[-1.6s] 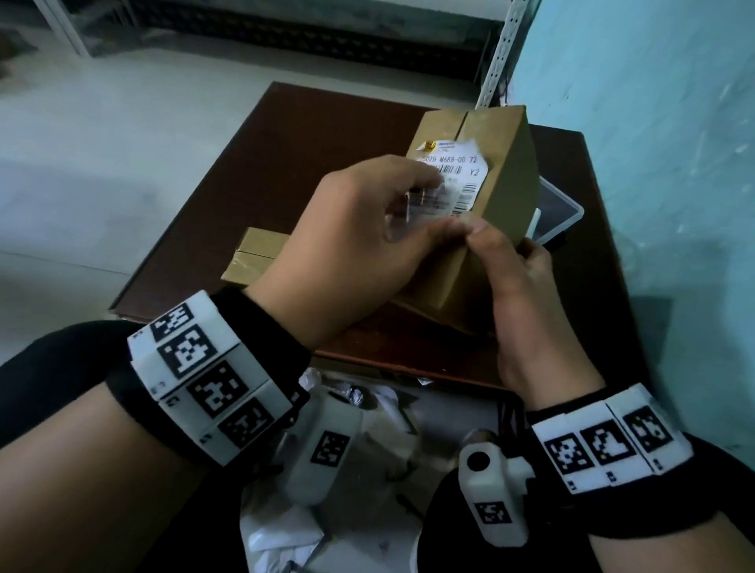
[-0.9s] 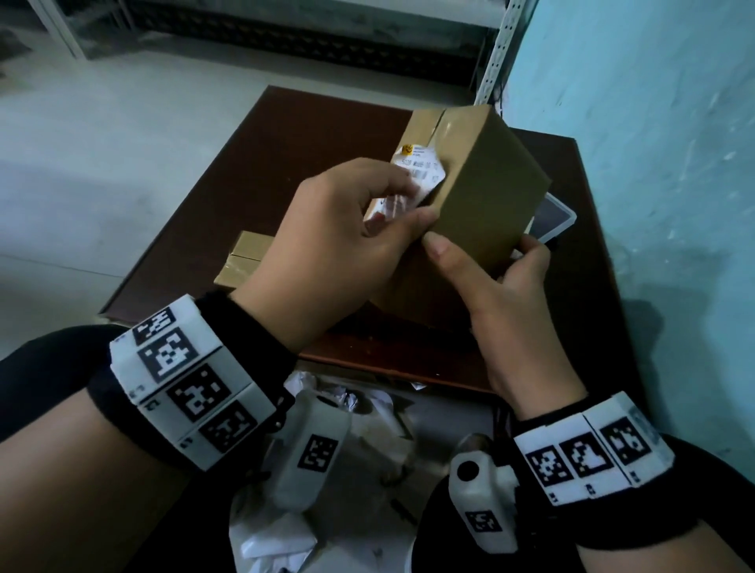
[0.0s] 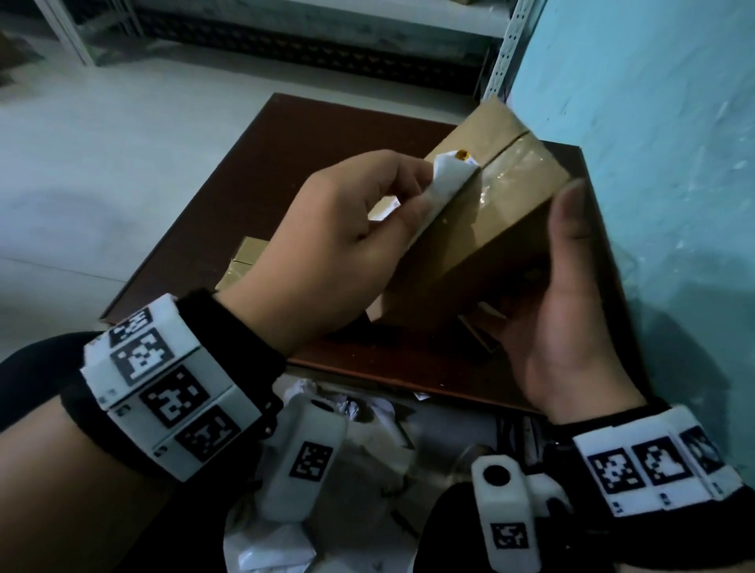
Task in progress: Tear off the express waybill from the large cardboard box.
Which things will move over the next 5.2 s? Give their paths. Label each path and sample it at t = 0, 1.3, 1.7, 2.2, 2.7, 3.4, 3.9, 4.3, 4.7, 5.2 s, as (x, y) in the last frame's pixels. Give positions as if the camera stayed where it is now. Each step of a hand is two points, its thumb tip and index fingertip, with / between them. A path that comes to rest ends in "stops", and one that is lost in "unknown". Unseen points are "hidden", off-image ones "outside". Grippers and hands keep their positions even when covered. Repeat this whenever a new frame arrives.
large cardboard box: (472, 219) (447, 207) (427, 191) (475, 188) (493, 197) (493, 226) (476, 248) (459, 242) (444, 244) (450, 229)
white express waybill: (439, 187) (424, 143) (392, 146) (458, 142) (469, 157) (462, 185) (453, 188) (419, 186) (428, 176) (432, 180)
left hand: (413, 200)/(412, 207) (408, 165)/(414, 150) (417, 189)/(406, 185) (429, 190)/(429, 171) (427, 214)/(427, 218) (438, 224)/(430, 229) (441, 220)/(433, 218) (440, 205)/(420, 180) (417, 180)/(422, 193) (428, 203)/(428, 200)
right hand: (567, 184)/(508, 201) (508, 222)/(485, 218) (464, 238)/(488, 225) (444, 252)/(487, 214) (469, 233)/(502, 219) (467, 226)/(542, 209) (473, 224)/(523, 224) (463, 216)/(509, 226) (517, 186)/(495, 201) (536, 178)/(468, 228)

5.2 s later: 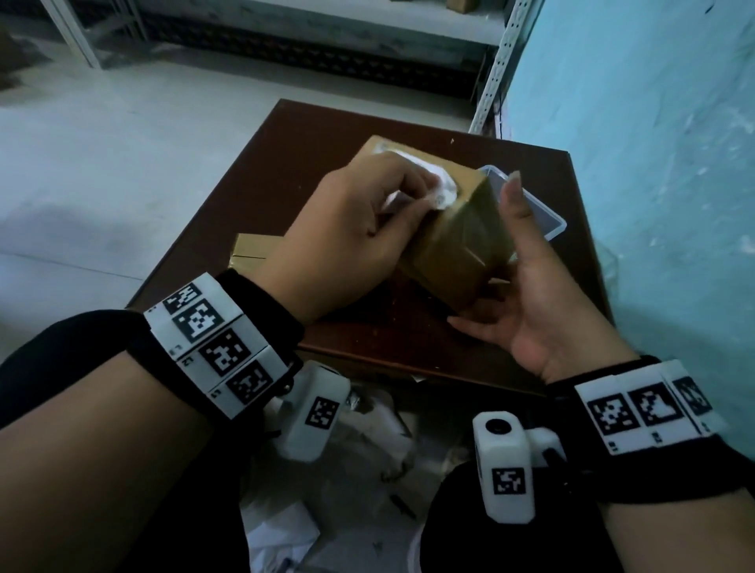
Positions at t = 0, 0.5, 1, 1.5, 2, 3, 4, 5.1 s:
large cardboard box: (442, 225) (430, 207) (427, 202) (428, 217) (419, 229) (447, 204) (492, 178) (462, 208)
white express waybill: (427, 183) (410, 172) (398, 179) (397, 189) (378, 208) (423, 176) (421, 181) (408, 184)
left hand: (424, 202)/(424, 200) (432, 191)/(427, 193) (388, 153)/(401, 171) (399, 181)/(383, 188) (371, 164)/(361, 177) (412, 204)/(405, 200) (437, 188)/(421, 170) (396, 193)/(404, 203)
right hand: (512, 182)/(459, 225) (467, 201)/(453, 217) (468, 210)/(468, 222) (427, 225)/(484, 225) (449, 219)/(463, 231) (436, 222)/(476, 229) (448, 219)/(520, 216) (468, 223)/(531, 200)

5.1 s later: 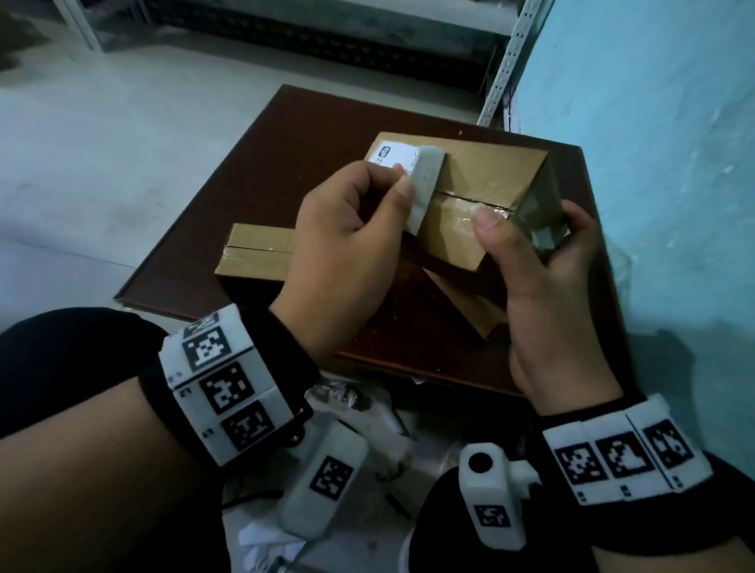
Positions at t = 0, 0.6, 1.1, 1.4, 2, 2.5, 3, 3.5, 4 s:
large cardboard box: (472, 203) (472, 202) (468, 204) (471, 213) (470, 212) (467, 217) (463, 216) (468, 216) (470, 216)
white express waybill: (413, 175) (411, 171) (398, 174) (404, 185) (399, 181) (392, 182) (387, 183) stops
left hand: (400, 184)/(408, 195) (415, 192)/(406, 198) (422, 198)/(403, 186) (408, 192)/(394, 196) (374, 157)/(376, 197) (396, 195)/(379, 206) (386, 190)/(373, 194) (385, 186)/(366, 189) (379, 180)/(364, 182)
right hand: (479, 220)/(546, 196) (478, 217)/(562, 193) (475, 220)/(564, 188) (497, 220)/(566, 192) (494, 219)/(571, 201) (485, 222)/(570, 206) (486, 220)/(568, 201) (491, 220)/(568, 202) (497, 217)/(569, 200)

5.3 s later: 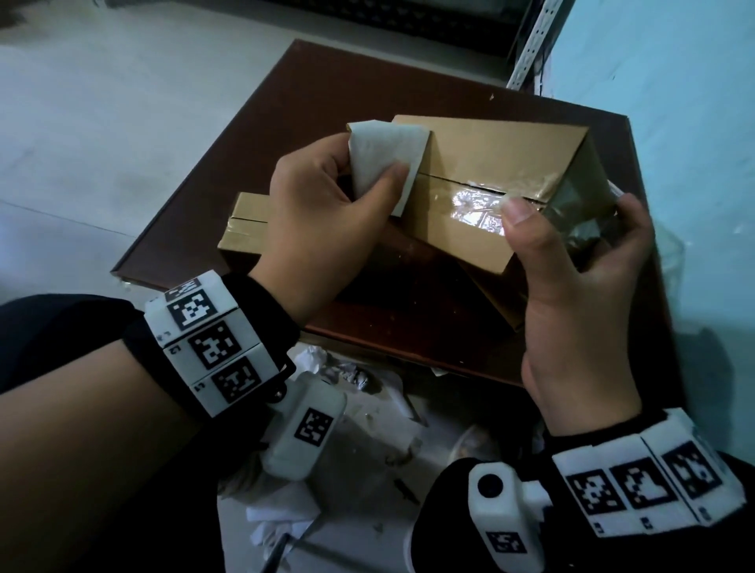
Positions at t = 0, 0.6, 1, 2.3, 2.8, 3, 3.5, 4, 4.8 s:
large cardboard box: (490, 198) (492, 200) (495, 199) (494, 199) (490, 204) (486, 206) (477, 207) stops
white express waybill: (387, 160) (385, 154) (380, 150) (376, 150) (369, 158) (359, 155) (353, 156) (346, 153) (357, 155)
left hand: (397, 163)/(388, 153) (390, 159)/(387, 143) (384, 156)/(379, 135) (366, 147)/(372, 142) (431, 178)/(391, 155) (401, 170)/(372, 149) (382, 175)/(364, 171) (379, 162)/(357, 154) (382, 171)/(363, 151)
right hand: (517, 211)/(607, 186) (527, 214)/(608, 186) (531, 208)/(600, 186) (537, 202)/(586, 187) (493, 217)/(590, 187) (491, 217)/(592, 187) (474, 231)/(595, 182) (497, 220)/(597, 184) (477, 229)/(596, 182)

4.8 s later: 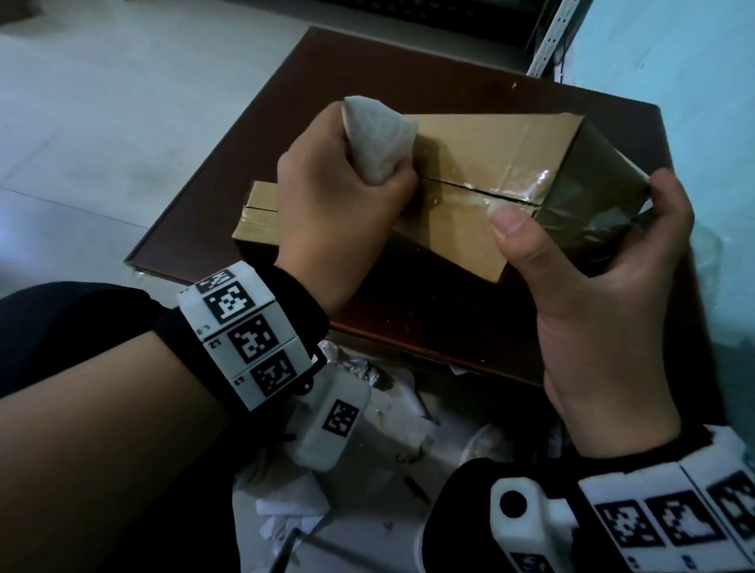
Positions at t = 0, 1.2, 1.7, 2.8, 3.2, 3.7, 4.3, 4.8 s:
large cardboard box: (510, 195) (499, 197) (497, 198) (502, 199) (502, 200) (513, 197) (477, 176) (509, 210)
white express waybill: (379, 138) (358, 139) (379, 154) (378, 150) (375, 150) (396, 152) (408, 106) (508, 137)
left hand: (405, 156)/(385, 135) (382, 158)/(372, 153) (392, 108)/(371, 122) (410, 160)/(382, 146) (407, 156)/(377, 145) (396, 101)/(405, 146) (421, 126)/(413, 127) (463, 191)/(461, 196)
right hand: (515, 216)/(641, 168) (552, 196)/(587, 179) (539, 202)/(618, 172) (522, 206)/(619, 174) (537, 201)/(619, 171) (548, 192)/(602, 178) (587, 163)/(551, 202) (489, 225)/(573, 176)

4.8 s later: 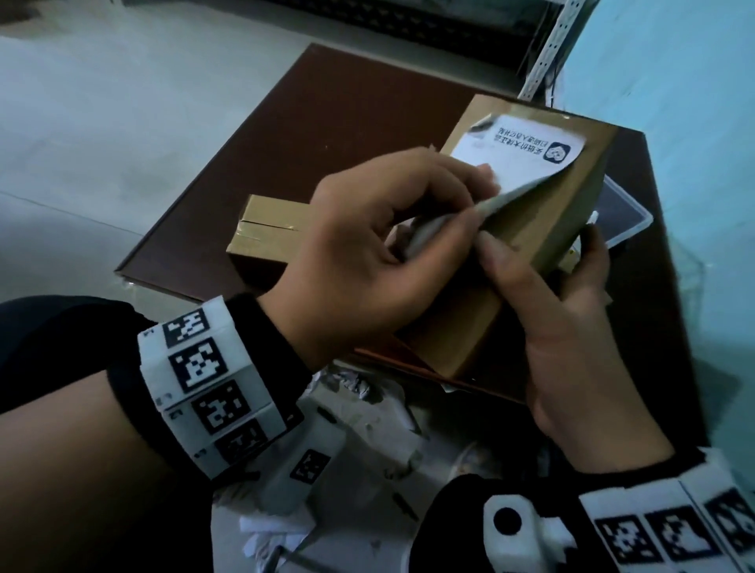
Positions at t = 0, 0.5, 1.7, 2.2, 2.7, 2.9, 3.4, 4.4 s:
large cardboard box: (501, 236) (518, 219) (473, 253) (490, 263) (506, 274) (508, 257) (534, 180) (492, 217)
white express waybill: (501, 168) (491, 160) (456, 186) (485, 175) (468, 191) (434, 155) (407, 168) (391, 162)
left hand: (456, 217)/(454, 221) (438, 199)/(453, 181) (434, 149)/(423, 174) (484, 230)/(449, 159) (433, 170)/(434, 161) (415, 122)/(406, 131) (406, 114)/(397, 126) (368, 114)/(381, 119)
right hand: (482, 253)/(563, 203) (463, 263)/(599, 185) (518, 230)/(520, 207) unknown

